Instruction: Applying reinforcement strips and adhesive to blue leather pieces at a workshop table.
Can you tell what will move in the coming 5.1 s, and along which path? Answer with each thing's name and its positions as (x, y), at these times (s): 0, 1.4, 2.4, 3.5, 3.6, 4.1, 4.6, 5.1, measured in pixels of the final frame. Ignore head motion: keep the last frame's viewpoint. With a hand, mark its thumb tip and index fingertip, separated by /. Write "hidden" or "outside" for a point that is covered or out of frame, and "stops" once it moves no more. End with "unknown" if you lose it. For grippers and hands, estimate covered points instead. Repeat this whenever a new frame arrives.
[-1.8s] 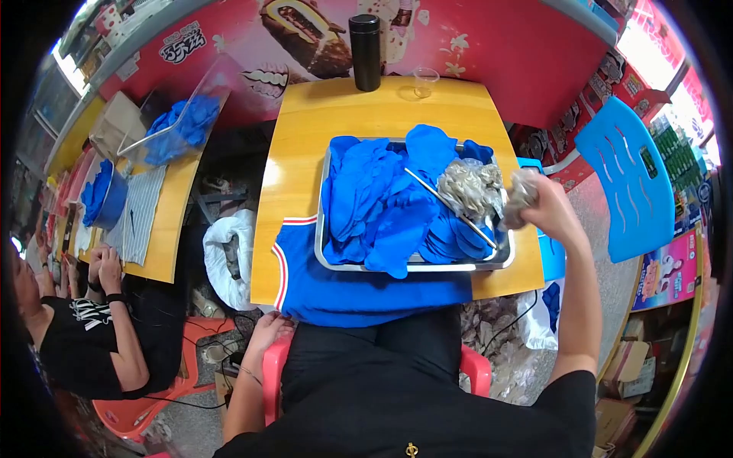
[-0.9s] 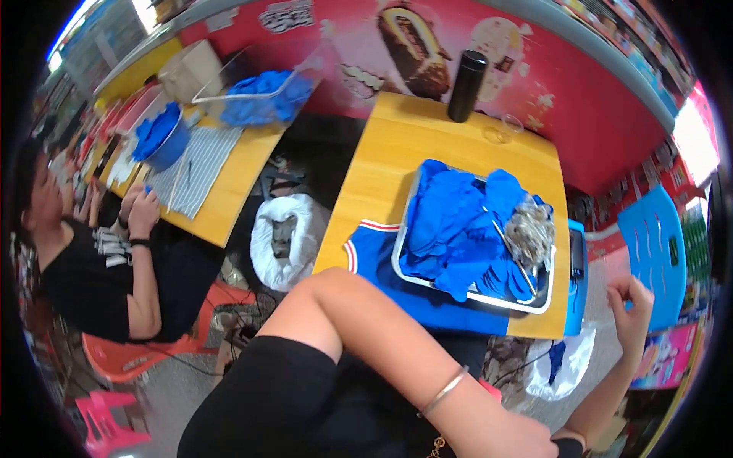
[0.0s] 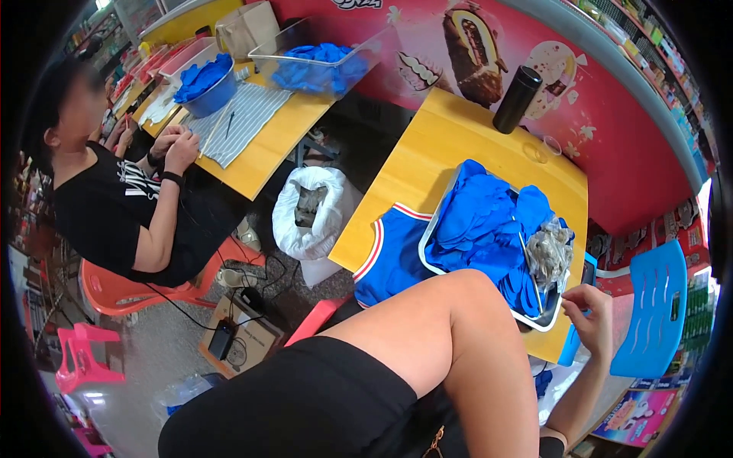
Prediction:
small blue leather pouch piece: hidden hidden hidden hidden hidden hidden (334, 62) (315, 37)
left hand: outside (187, 367)/(201, 389) (443, 363)/(441, 361) (430, 357)/(433, 355) (435, 365)/(445, 364) (385, 41)/(394, 22) (322, 80)/(335, 72) (320, 42)/(320, 37)
right hand: (570, 302)/(572, 296) (560, 433)/(564, 425) (496, 319)/(496, 325) (486, 322)/(487, 327) (482, 323)/(485, 327) (477, 328)/(480, 333) (481, 330)/(484, 330) (482, 327)/(485, 326)

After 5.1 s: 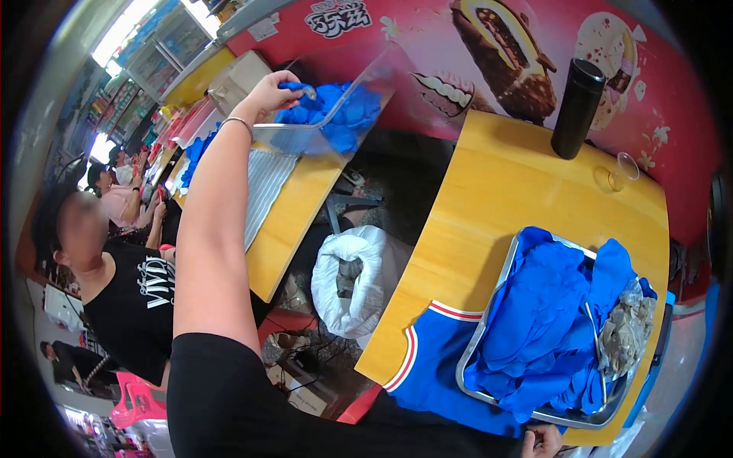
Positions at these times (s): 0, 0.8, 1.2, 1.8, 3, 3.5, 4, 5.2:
small blue leather pouch piece: (298, 88) (367, 264) (372, 294) (402, 345) (457, 374) (457, 371) (452, 384) (444, 389)
left hand: (305, 92)/(304, 86) (358, 268)/(351, 242) (377, 301)/(359, 276) (404, 348)/(374, 277) (462, 374)/(448, 325) (451, 367)/(446, 346) (447, 371)/(446, 362) (440, 391)/(446, 371)
right hand: (531, 427)/(534, 425) (531, 427)/(533, 428) (527, 429)/(532, 429) (478, 442)/(493, 434) (471, 401)/(480, 397) (458, 406)/(468, 411) (455, 407)/(467, 405) (471, 398)/(480, 396)

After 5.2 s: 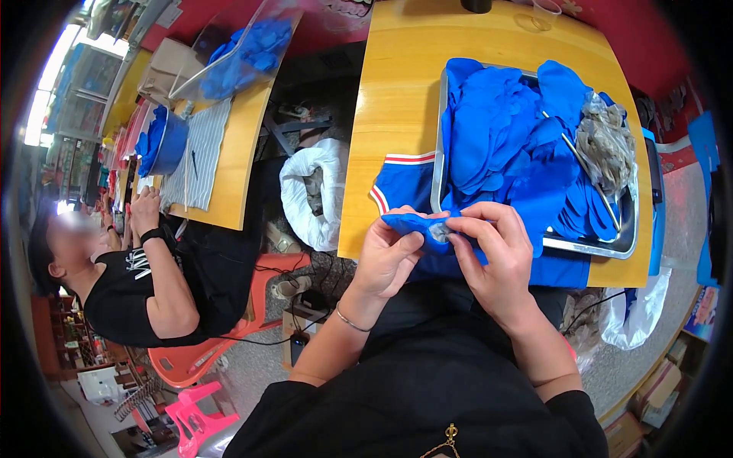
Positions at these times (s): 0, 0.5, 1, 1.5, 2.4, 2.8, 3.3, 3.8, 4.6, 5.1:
small blue leather pouch piece: (424, 229) (418, 229) (417, 227) (416, 234) (393, 227) (416, 236) (412, 245) (424, 258) (432, 270) (417, 249)
thin wooden stick: (584, 172) (584, 172) (584, 172) (584, 172) (582, 161) (541, 210) (506, 245) (516, 259) (513, 268) (505, 260)
left hand: (422, 235)/(419, 211) (411, 226)/(413, 211) (408, 217)/(416, 202) (411, 212)/(429, 193) (404, 237)/(414, 205) (423, 242)/(436, 206) (423, 260)/(437, 226) (448, 280)/(458, 245) (446, 300)/(464, 256) (415, 255)/(416, 227)
right hand: (459, 233)/(464, 222) (459, 237)/(466, 233) (460, 233)/(461, 226) (503, 223)/(501, 215) (605, 188)/(607, 164) (586, 219)/(578, 196) (542, 248)/(528, 233) (524, 261)/(507, 247) (523, 272)/(508, 258) (519, 266)/(505, 246)

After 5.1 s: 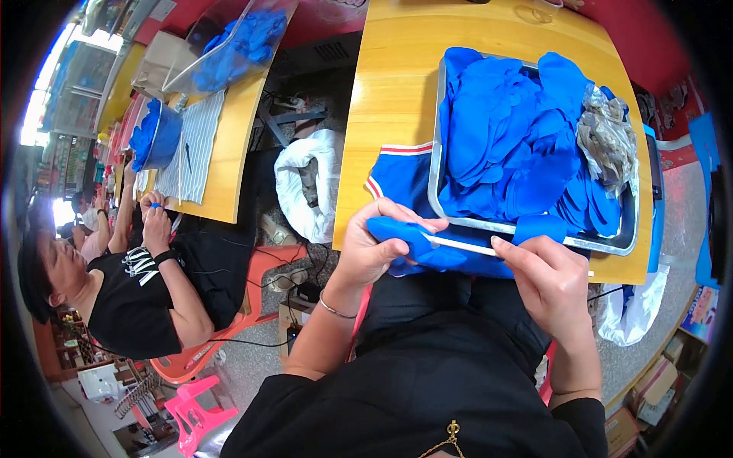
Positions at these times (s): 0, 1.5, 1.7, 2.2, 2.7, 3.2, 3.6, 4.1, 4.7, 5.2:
small blue leather pouch piece: (413, 243) (419, 238) (440, 239) (505, 220) (501, 195) (495, 187) (495, 191) (491, 205) (510, 196) (527, 196)
thin wooden stick: (504, 254) (576, 126) (577, 132) (580, 145) stops
left hand: (411, 249)/(413, 220) (400, 220)/(411, 206) (442, 234)/(435, 198) (496, 226)/(497, 164) (492, 212)/(516, 175) (488, 190)/(506, 169) (486, 199)/(500, 162) (489, 222)/(505, 191) (496, 180)/(514, 180) (448, 135)/(520, 156)
right hand: (518, 261)/(504, 240) (606, 172)/(602, 144) (594, 165)/(595, 123) (503, 231)/(497, 170) (526, 180)/(522, 160) (511, 189)/(505, 152) (515, 216)/(527, 196) (515, 224)/(521, 204) (516, 203)/(538, 194) (557, 203)/(561, 143)

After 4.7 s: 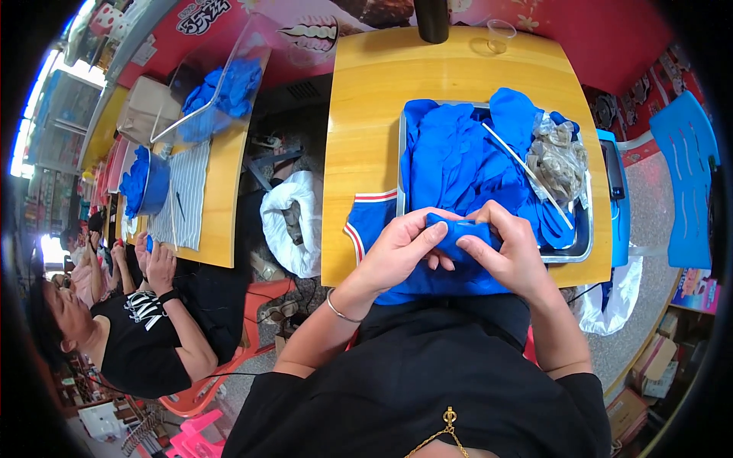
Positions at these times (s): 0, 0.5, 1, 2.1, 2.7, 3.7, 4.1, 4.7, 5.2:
small blue leather pouch piece: (460, 235) (472, 235) (461, 230) (461, 239) (458, 236) (430, 209) (422, 219) (411, 226) (399, 220)
left hand: (447, 224)/(464, 219) (405, 194)/(469, 198) (459, 234)/(466, 211) (452, 248)/(462, 223) (438, 217)/(462, 203) (407, 192)/(416, 182) (394, 185)/(423, 176) (390, 186)/(422, 186) (366, 185)/(401, 179)
right hand: (465, 240)/(484, 230) (494, 239)/(498, 191) (477, 232)/(472, 201) (487, 250)/(494, 237) (490, 233)/(491, 227) (427, 261)/(440, 213) (430, 262)/(438, 229) (539, 187)/(541, 165) (545, 198)/(544, 174)

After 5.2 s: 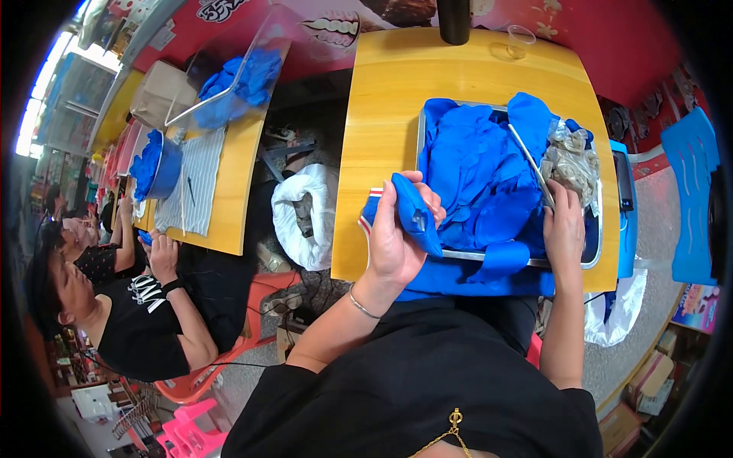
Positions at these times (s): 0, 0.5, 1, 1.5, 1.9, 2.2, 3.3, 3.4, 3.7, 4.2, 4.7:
small blue leather pouch piece: (417, 214) (390, 201) (384, 199) (386, 207) (394, 212) (396, 218) (398, 222) (393, 216) (398, 214) (394, 208) (388, 187)
thin wooden stick: (536, 174) (468, 235) (465, 239) (464, 243) (473, 229) (480, 240) (476, 231) (469, 229) (455, 236) (447, 247) (444, 228)
left hand: (386, 177)/(421, 174) (353, 174)/(386, 166) (348, 175)/(378, 172) (360, 173)/(385, 176) (372, 173)/(397, 178) (377, 175)/(402, 184) (378, 179)/(405, 190) (367, 177)/(397, 183) (368, 178)/(396, 182) (391, 175)/(396, 178) (397, 157)/(395, 168)
right hand: (557, 204)/(558, 180) (525, 256)/(508, 236) (514, 268)/(498, 242) (517, 269)/(497, 244) (526, 256)/(510, 227) (540, 258)/(511, 236) (545, 240)/(520, 223) (539, 239)/(513, 220) (508, 254)/(485, 231) (475, 263)/(465, 246) (468, 244)/(458, 229)

